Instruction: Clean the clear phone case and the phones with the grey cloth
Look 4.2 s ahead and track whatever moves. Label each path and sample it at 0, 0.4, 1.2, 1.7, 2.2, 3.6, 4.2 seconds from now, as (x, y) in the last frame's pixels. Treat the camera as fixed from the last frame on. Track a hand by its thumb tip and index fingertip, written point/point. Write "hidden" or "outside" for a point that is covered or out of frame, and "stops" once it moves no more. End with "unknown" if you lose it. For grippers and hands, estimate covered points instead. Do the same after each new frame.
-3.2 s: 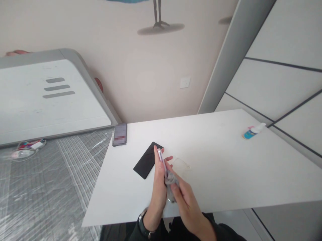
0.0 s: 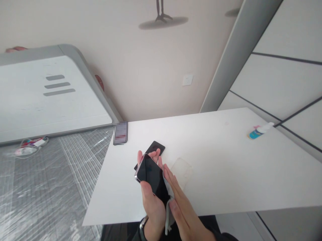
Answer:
lavender smartphone: (153, 179) (160, 173) (176, 178) (171, 186) (175, 180) (173, 180) (165, 169)
grey cloth: (170, 199) (179, 189) (189, 175) (171, 189) (173, 181) (179, 179) (170, 175)
left hand: (141, 178)/(139, 154) (150, 155)/(143, 144) (174, 179)/(174, 178) (173, 180)/(173, 177) (179, 180)/(178, 176) (175, 180)/(179, 177) (153, 163)/(176, 157)
right hand: (167, 197)/(165, 169) (175, 181)/(169, 190) (183, 174)/(176, 169) (172, 185)/(160, 169) (175, 178)/(164, 178) (177, 179)/(166, 164) (167, 189)/(161, 168)

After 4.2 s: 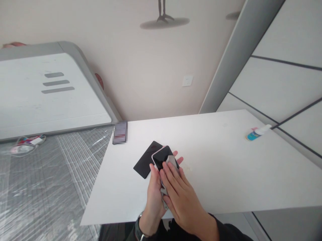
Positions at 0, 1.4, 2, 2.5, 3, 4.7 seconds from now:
lavender smartphone: (165, 169) (175, 180) (169, 185) (165, 189) (163, 181) (171, 202)
grey cloth: (170, 175) (174, 188) (176, 194) (169, 191) (159, 210) (163, 188)
left hand: (153, 163)/(176, 158) (165, 162)/(181, 162) unknown
right hand: (166, 189)/(161, 169) (173, 196)/(164, 172) (173, 206)/(173, 179) (158, 196)/(161, 167) (157, 205)/(152, 174) (164, 194)/(156, 166)

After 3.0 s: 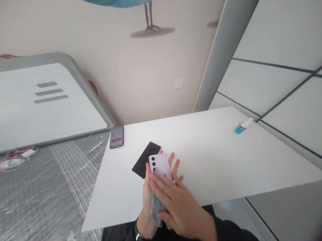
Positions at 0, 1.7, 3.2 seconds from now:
lavender smartphone: (161, 177) (169, 196) (155, 179)
grey cloth: (158, 204) (161, 183) (163, 199)
left hand: (153, 164)/(165, 155) (150, 159)/(168, 153) (146, 157)/(164, 154)
right hand: (156, 200)/(150, 171) (162, 189)/(153, 163) (163, 197)/(148, 176)

